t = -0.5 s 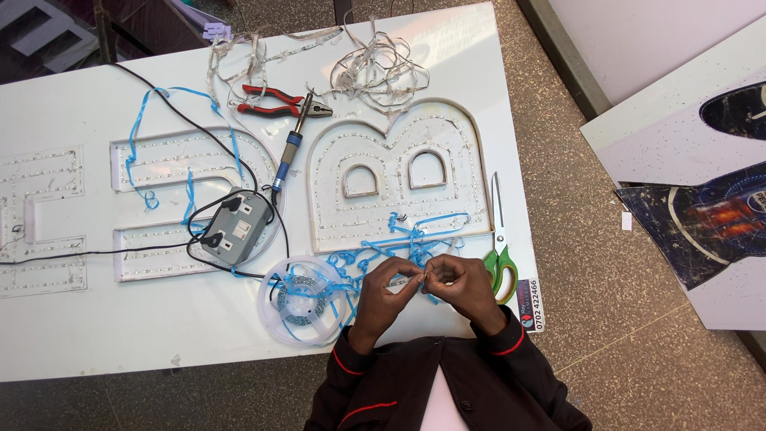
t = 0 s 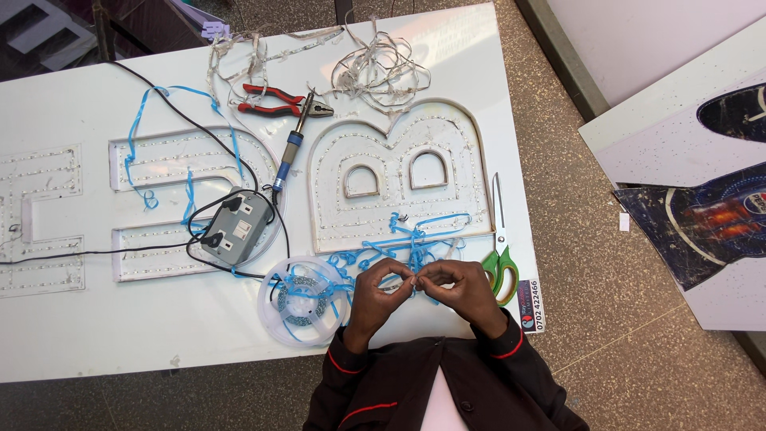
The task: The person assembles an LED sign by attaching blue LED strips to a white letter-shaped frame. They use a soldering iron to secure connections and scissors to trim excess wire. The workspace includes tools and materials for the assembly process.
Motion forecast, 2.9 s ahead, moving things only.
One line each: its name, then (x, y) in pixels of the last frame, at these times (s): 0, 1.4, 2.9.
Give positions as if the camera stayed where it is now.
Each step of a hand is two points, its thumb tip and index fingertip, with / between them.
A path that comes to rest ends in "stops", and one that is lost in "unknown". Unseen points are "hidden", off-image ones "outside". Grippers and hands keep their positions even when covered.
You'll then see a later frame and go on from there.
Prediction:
short thin wire piece: (415, 279) (370, 287) (379, 293)
left hand: (414, 276)/(412, 277) (368, 290)/(366, 290) (372, 298)/(377, 292)
right hand: (419, 280)/(417, 276) (373, 289)/(372, 287) (385, 292)/(382, 292)

